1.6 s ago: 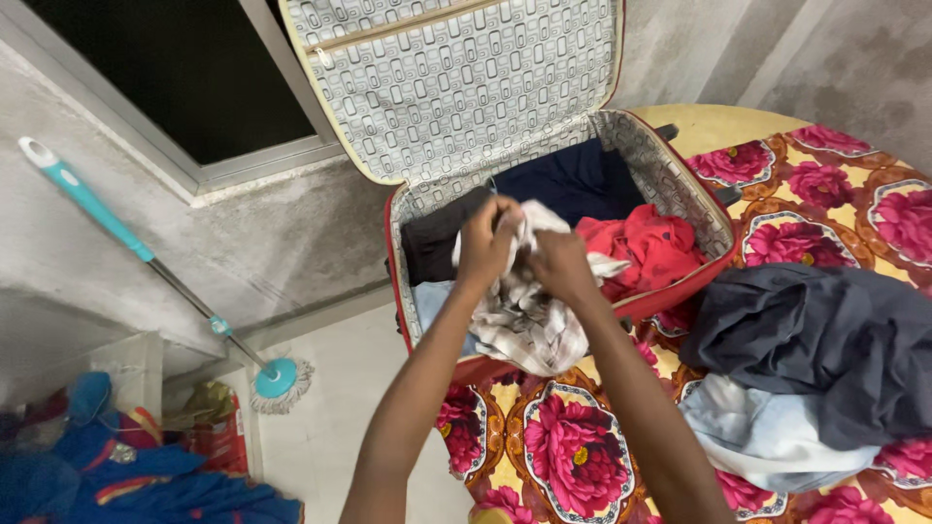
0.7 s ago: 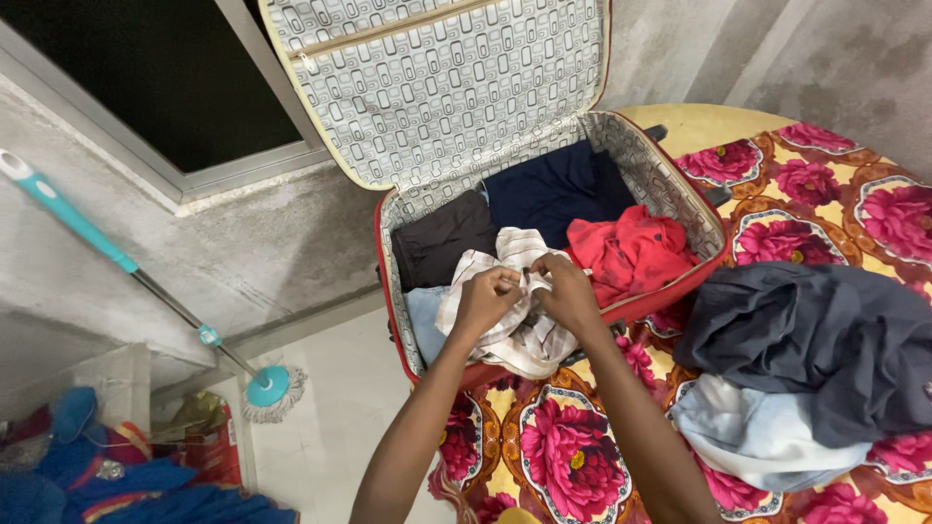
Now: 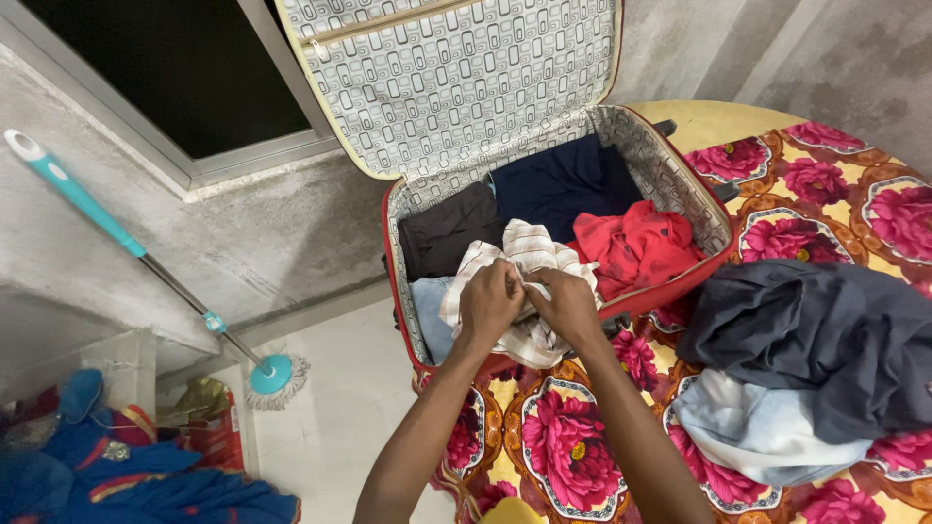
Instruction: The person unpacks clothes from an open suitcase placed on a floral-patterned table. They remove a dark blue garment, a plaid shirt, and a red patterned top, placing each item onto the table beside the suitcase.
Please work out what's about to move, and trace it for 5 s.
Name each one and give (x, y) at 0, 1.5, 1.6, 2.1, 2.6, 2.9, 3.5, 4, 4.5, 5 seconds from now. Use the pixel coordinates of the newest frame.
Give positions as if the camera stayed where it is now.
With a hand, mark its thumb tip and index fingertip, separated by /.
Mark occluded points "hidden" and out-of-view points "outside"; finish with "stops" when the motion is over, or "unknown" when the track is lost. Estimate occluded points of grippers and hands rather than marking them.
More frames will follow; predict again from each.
white and beige plaid shirt: (520, 291) (504, 282) (500, 291) (511, 283) (505, 284) (510, 281) (511, 260) (527, 272) (534, 238) (496, 268)
left hand: (516, 280)/(510, 277) (533, 334)/(524, 289) (531, 371)/(531, 333) (508, 267)/(489, 294) (553, 277)/(545, 255) (514, 237)/(521, 240) (470, 236)/(475, 181) (498, 298)/(483, 239) (422, 254)/(441, 210) (500, 269)/(493, 211)
right hand: (529, 290)/(529, 277) (554, 260)/(566, 223) (550, 294)/(552, 262) (565, 293)/(564, 280) (560, 238)/(563, 227) (553, 294)/(551, 279) (570, 218)/(591, 186) (623, 213)/(620, 208) (711, 159)/(716, 149) (524, 280)/(542, 238)

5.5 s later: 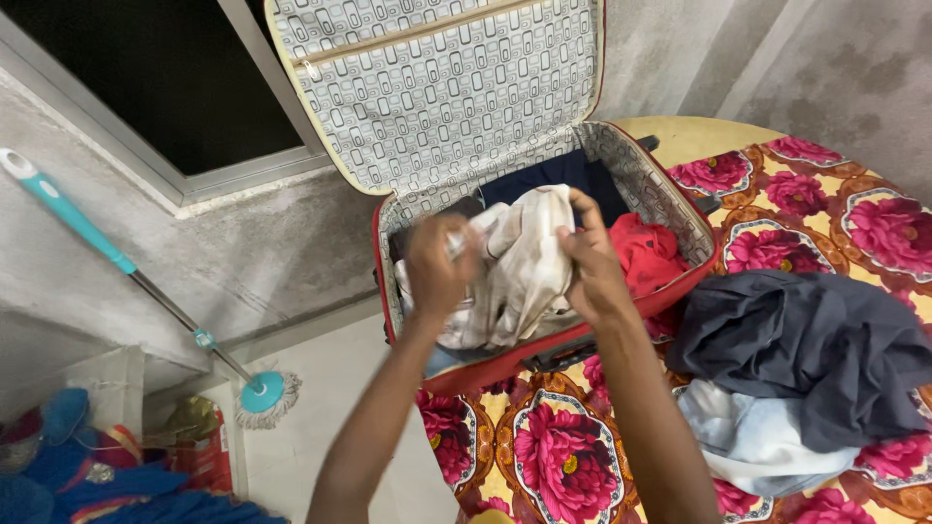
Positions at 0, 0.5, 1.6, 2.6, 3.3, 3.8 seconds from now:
white and beige plaid shirt: (513, 272) (526, 255) (459, 245) (472, 246) (447, 220) (460, 230)
left hand: (480, 237)/(469, 228) (454, 257)/(460, 248) (371, 169)/(326, 112) (417, 201)/(407, 172) (252, 137)/(251, 126) (272, 153)/(267, 153)
right hand: (561, 234)/(566, 200) (625, 202)/(623, 166) (558, 269)/(565, 256) (566, 262)/(565, 242) (665, 183)/(663, 173) (688, 183)/(671, 190)

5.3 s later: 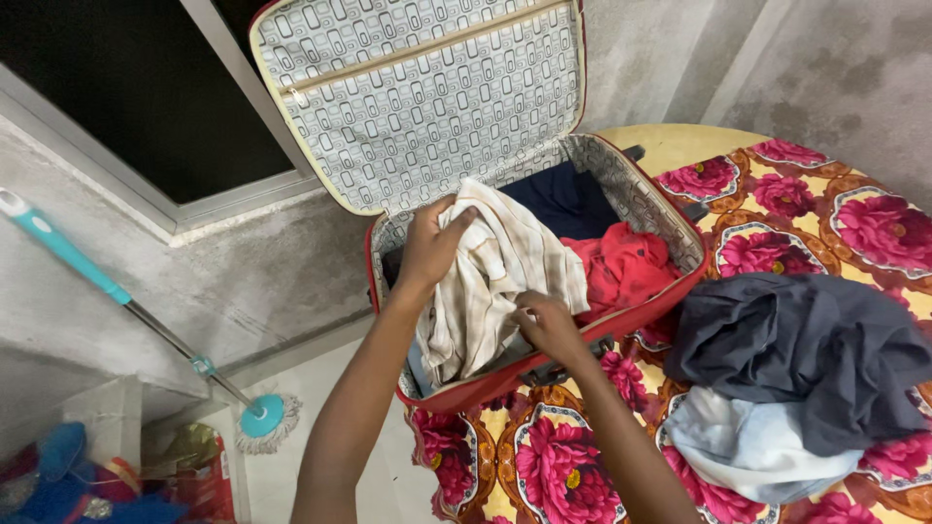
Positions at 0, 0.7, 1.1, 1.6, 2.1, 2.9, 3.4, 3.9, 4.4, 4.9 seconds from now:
white and beige plaid shirt: (492, 277) (531, 278) (508, 276) (493, 295) (488, 279) (469, 276) (488, 281) (479, 287) (473, 271) (481, 255)
left hand: (473, 211)/(474, 203) (520, 273)/(494, 243) (482, 247)/(498, 237) (458, 307)/(447, 273) (453, 216)/(461, 205) (371, 198)/(367, 209) (491, 255)/(450, 209) (447, 238)/(466, 219) (394, 201)/(409, 187) (347, 173)/(360, 155)
right hand: (513, 311)/(516, 306) (593, 209)/(588, 215) (542, 270)/(546, 248) (612, 232)/(613, 225) (506, 308)/(509, 292) (581, 250)/(583, 212) (582, 228)/(579, 210) (560, 262)/(564, 240) (575, 274)/(568, 237) (662, 224)/(658, 209)

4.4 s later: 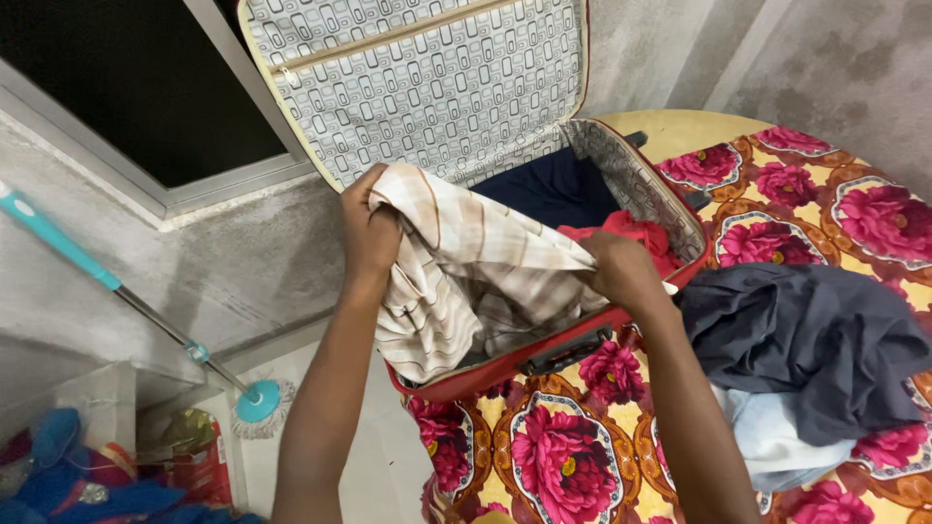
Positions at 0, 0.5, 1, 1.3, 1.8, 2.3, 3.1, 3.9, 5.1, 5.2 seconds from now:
white and beige plaid shirt: (473, 269) (481, 253) (515, 284) (506, 276) (470, 254) (509, 227) (522, 275) (605, 231) (742, 360) (748, 366)
left hand: (393, 197)/(409, 183) (346, 168)/(359, 151) (520, 269)/(516, 209) (499, 248)/(505, 230) (421, 201)/(435, 185) (477, 190)/(492, 182) (526, 302)/(530, 287) (530, 244)/(536, 221) (678, 327)/(659, 284) (680, 352)/(677, 292)
right hand: (575, 274)/(569, 236) (664, 224)/(661, 209) (571, 223)/(566, 195) (541, 274)/(559, 228) (607, 216)/(601, 208) (510, 297)/(527, 257) (532, 230)/(523, 216) (637, 243)/(645, 218) (823, 364)/(866, 345) (816, 381)/(871, 359)

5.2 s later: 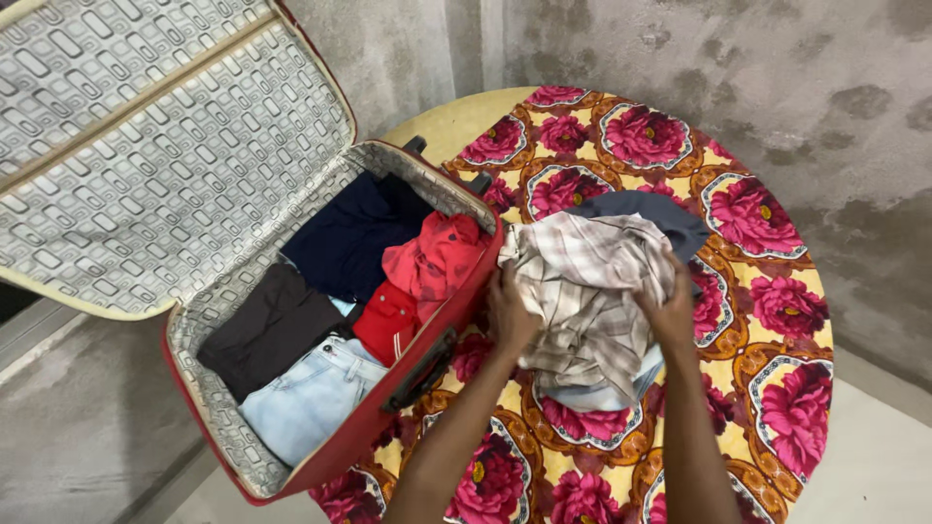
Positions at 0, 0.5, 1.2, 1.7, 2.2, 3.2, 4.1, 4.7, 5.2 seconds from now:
white and beige plaid shirt: (588, 298) (570, 293) (593, 297) stops
red patterned top: (435, 258) (435, 258) (435, 258) (435, 258) (435, 258) (435, 258) (419, 256) (401, 277) (352, 302)
left hand: (534, 311)/(507, 261) (533, 339)/(539, 292) (354, 366)/(349, 353) (352, 389)/(345, 380) (339, 351)/(329, 337) (371, 305)/(361, 293) (427, 287)/(428, 284) (355, 314)/(363, 320) (337, 356)/(327, 343)
right hand: (634, 291)/(663, 253) (582, 317)/(600, 289) (378, 330)/(376, 328) (372, 339)/(375, 338) (361, 328)/(366, 328) (376, 332)/(381, 332) (403, 336)/(404, 327) (404, 311)/(409, 302) (333, 323)/(338, 314)

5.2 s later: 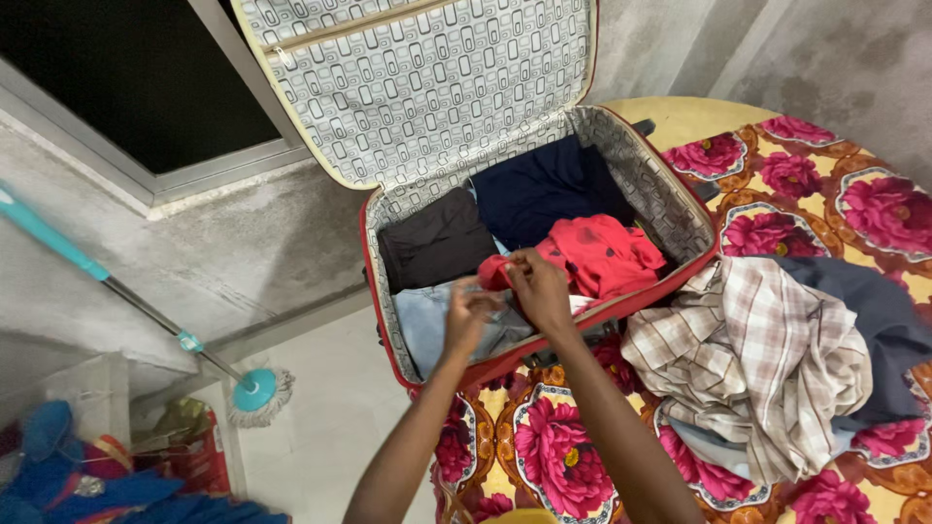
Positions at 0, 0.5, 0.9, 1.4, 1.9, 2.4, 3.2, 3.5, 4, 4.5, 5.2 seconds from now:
red patterned top: (590, 258) (585, 261) (544, 270) (531, 277) (564, 275) (532, 288) (542, 265) (564, 258) (588, 240) (489, 287) (516, 289)
left hand: (487, 297)/(481, 282) (503, 287)/(509, 282) (460, 268)/(473, 261) (443, 266)/(441, 261) (526, 299)/(516, 275) (485, 295)/(481, 303) (502, 320)/(493, 269) (488, 297)/(466, 272) (475, 274)/(480, 264) (455, 238)/(434, 252) (474, 284)/(473, 273)
right hand: (507, 267)/(512, 261) (521, 277)/(516, 259) (554, 284)/(557, 268) (563, 248)/(570, 247) (526, 269)/(529, 264) (566, 254)/(572, 246) (599, 246)/(588, 248) (628, 205)/(621, 203) (669, 156)/(662, 150) (642, 204)/(636, 186) (580, 229)/(575, 221)

